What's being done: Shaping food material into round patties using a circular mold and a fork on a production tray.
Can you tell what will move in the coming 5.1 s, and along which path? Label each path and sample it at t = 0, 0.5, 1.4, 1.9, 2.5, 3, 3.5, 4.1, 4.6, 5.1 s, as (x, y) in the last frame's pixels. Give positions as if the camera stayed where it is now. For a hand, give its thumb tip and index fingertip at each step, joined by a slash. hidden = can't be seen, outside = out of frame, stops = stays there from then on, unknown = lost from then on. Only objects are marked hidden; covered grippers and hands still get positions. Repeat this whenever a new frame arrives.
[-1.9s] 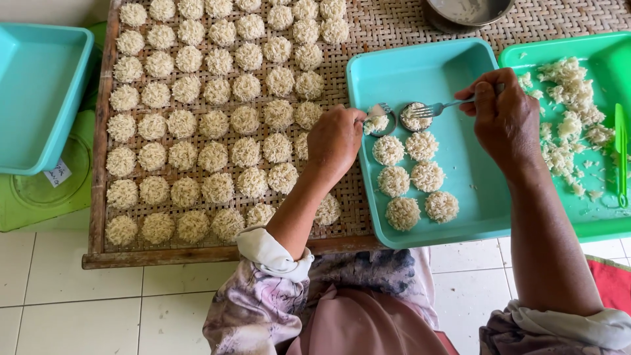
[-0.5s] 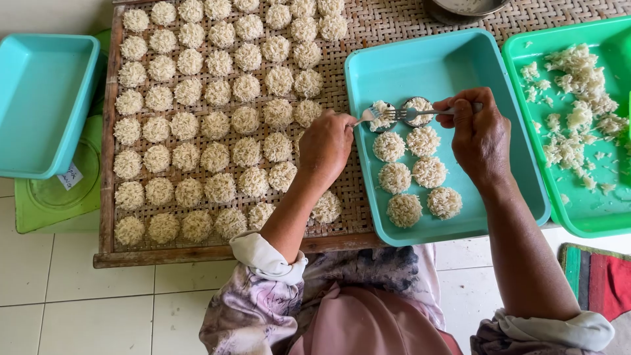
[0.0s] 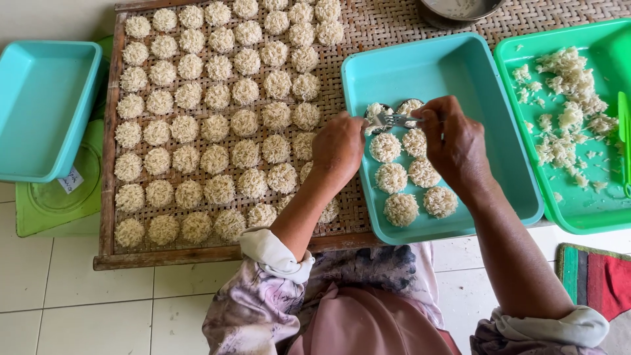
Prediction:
small metal fork: (372, 123) (371, 123) (356, 123) (369, 119) (357, 116) (363, 118) (347, 114) (345, 119) (359, 126) (362, 122)
long metal fork: (412, 120) (419, 115) (412, 112) (407, 116) (412, 100) (414, 104) (407, 111) (414, 116) (414, 115) (417, 107)
left hand: (357, 134)/(363, 127) (356, 134)/(361, 127) (344, 133)/(347, 127) (358, 130)/(362, 124) (343, 127)/(348, 122) (348, 129)/(352, 123) (332, 125)/(338, 118) (330, 130)/(333, 124) (344, 136)/(347, 132) (345, 129)/(349, 126)
right hand: (432, 110)/(426, 115) (437, 109)/(436, 113) (431, 110)/(428, 113) (423, 126)/(420, 126) (433, 100)/(426, 101) (434, 103)/(428, 107) (428, 111)/(424, 113) (446, 113)/(441, 113) (443, 112)/(437, 112) (447, 99)/(444, 103)

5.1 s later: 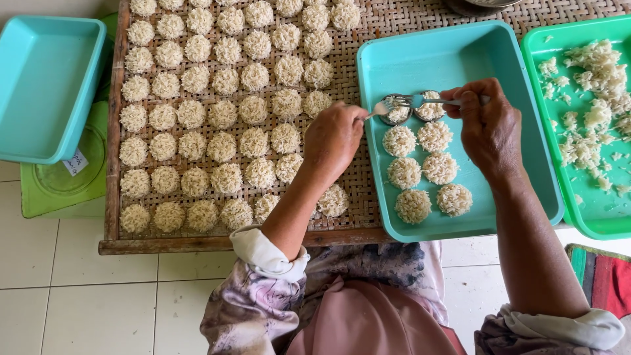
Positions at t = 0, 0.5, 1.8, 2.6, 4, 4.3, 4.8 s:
long metal fork: (434, 101) (440, 113) (429, 115) (425, 100) (610, 98) (596, 77) (622, 56)
right hand: (466, 93)/(462, 97) (472, 105)/(470, 109) (461, 109)/(457, 111) (447, 92)/(445, 96) outside outside outside

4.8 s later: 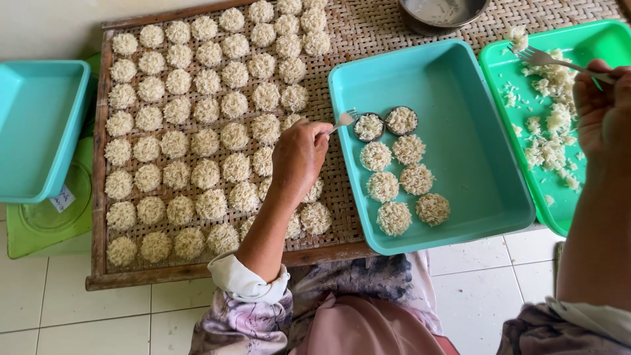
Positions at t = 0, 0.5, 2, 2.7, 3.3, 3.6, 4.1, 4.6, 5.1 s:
small metal fork: (338, 123) (356, 128) (352, 129) (348, 133) (346, 140) (349, 139) (340, 127) (350, 139) (344, 129)
long metal fork: (567, 65) (410, 120) (403, 118) (409, 118) (402, 126) (410, 121) (402, 131) (404, 127) (414, 118)
left hand: (325, 136)/(327, 128) (339, 140)/(344, 132) (338, 142)/(343, 134) (332, 148)/(335, 140) (332, 152)/(334, 147) (334, 150)/(336, 144) (324, 139)/(327, 133) (336, 149)/(339, 144) (328, 137)/(333, 135)
right hand: outside/(619, 72) (431, 108)/(427, 111) (426, 110)/(419, 113) (448, 111)/(445, 112) (428, 120)/(426, 121) (442, 118)/(439, 117) (432, 129)/(429, 128) (433, 119)/(431, 122) (452, 112)/(448, 112)

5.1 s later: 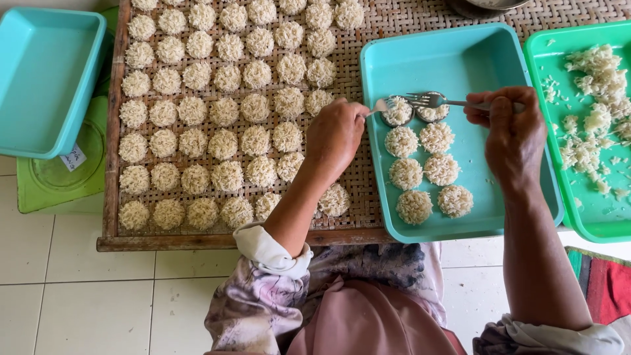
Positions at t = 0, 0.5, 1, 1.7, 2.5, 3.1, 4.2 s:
small metal fork: (375, 109) (375, 112) (375, 110) (414, 106) (417, 110) (406, 111) (376, 117)
long metal fork: (456, 103) (443, 96) (445, 101) (492, 105) outside (612, 76) (440, 113)
left hand: (356, 116)/(362, 115) (358, 115)/(363, 118) (356, 116)/(363, 116) (398, 112)/(401, 109) (401, 118)/(405, 109) (394, 117)/(395, 112) (359, 128)/(362, 123)
right hand: (499, 99)/(495, 99) (474, 91)/(472, 91) (481, 89)/(476, 92) (531, 99)/(527, 100) outside outside (458, 116)/(456, 119)

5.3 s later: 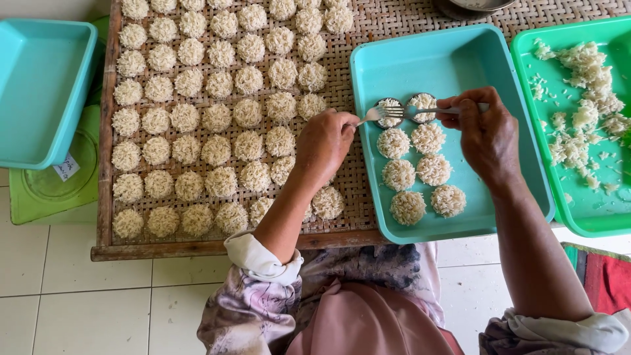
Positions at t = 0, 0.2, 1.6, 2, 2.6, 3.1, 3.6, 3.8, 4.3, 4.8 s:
small metal fork: (366, 118) (360, 121) (374, 120) (372, 114) (406, 117) (383, 112) (395, 116) (398, 117) (388, 117) (389, 115)
long metal fork: (432, 110) (433, 97) (598, 90) (559, 95) (479, 104) (482, 108) (474, 113) (484, 107) (466, 111) (470, 112)
left hand: (350, 129)/(352, 125) (345, 131)/(349, 125) (360, 129)/(362, 122) (358, 126)/(360, 118) (397, 123)/(401, 115) (374, 122)/(376, 113) (380, 126)/(384, 118) (385, 126)/(386, 118) (375, 128)/(379, 120) (375, 125)/(379, 119)
right hand: (466, 100)/(463, 102) (469, 83)/(465, 88) outside unknown

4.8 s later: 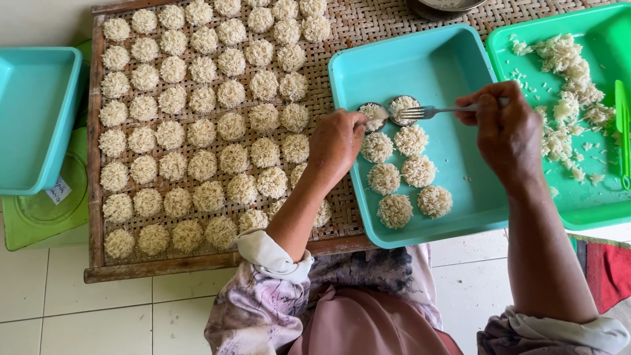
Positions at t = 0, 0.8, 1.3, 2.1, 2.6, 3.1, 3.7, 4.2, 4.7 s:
small metal fork: (372, 117) (379, 113) (379, 109) (377, 109) (376, 108) (356, 98) (337, 106) (344, 119) (372, 104)
long metal fork: (449, 110) (573, 98) (557, 75) (455, 92) (441, 91) (444, 82) (412, 93) (399, 103) (450, 87)
left hand: (358, 128)/(363, 122) (367, 124)/(369, 114) (365, 122)/(366, 113) (365, 121)/(369, 113) (365, 120)/(368, 112) (345, 115)/(346, 105) (326, 122)/(327, 112) (333, 129)/(335, 127) (358, 138)/(364, 114)
right hand: (484, 95)/(479, 98) outside/(625, 88) (614, 73)/(611, 72) (483, 83)/(481, 83) (477, 75)/(475, 78) (478, 67)/(474, 69) (445, 71)/(444, 75) (430, 83)/(427, 87) (481, 102)/(478, 100)

